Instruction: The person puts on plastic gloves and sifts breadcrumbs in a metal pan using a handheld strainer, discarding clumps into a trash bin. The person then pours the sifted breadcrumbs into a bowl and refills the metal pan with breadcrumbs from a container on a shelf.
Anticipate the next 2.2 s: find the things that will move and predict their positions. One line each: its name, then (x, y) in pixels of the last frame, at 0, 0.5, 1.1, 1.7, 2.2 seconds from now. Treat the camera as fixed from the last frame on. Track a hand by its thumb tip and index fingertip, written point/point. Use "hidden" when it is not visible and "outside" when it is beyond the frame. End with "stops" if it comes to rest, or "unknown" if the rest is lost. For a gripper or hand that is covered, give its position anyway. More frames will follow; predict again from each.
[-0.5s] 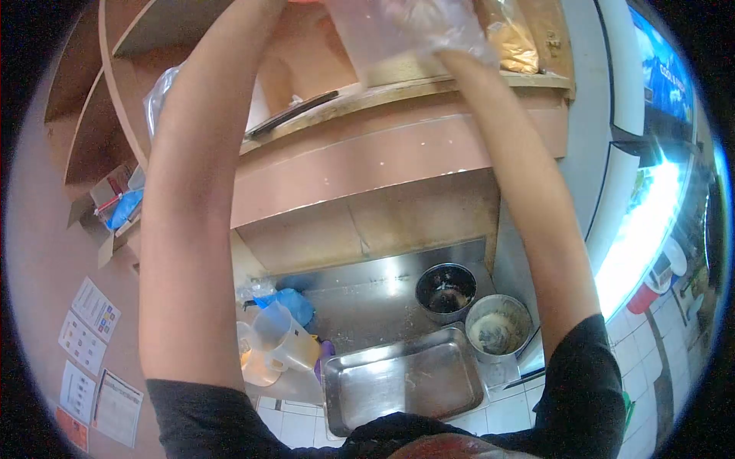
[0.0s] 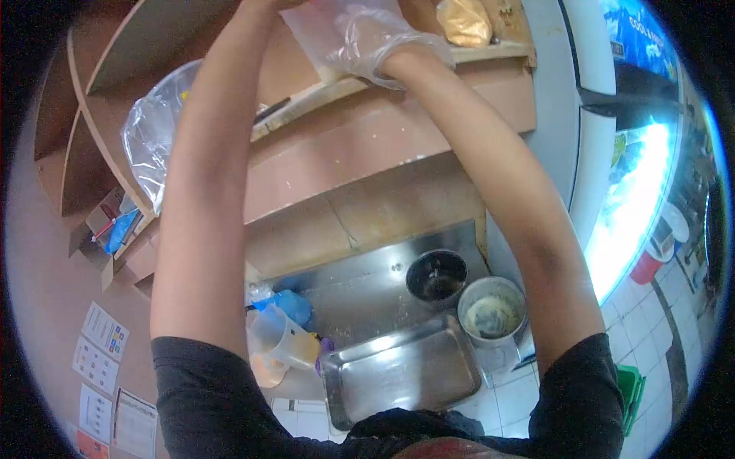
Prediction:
left hand: outside (373, 370)/(377, 357) (323, 414)/(317, 416) (392, 383)/(392, 380) (388, 370)/(389, 372)
right hand: (333, 38)/(345, 13) (503, 357)/(501, 350) (494, 325)/(493, 328) (419, 367)/(394, 380) (408, 365)/(393, 373)

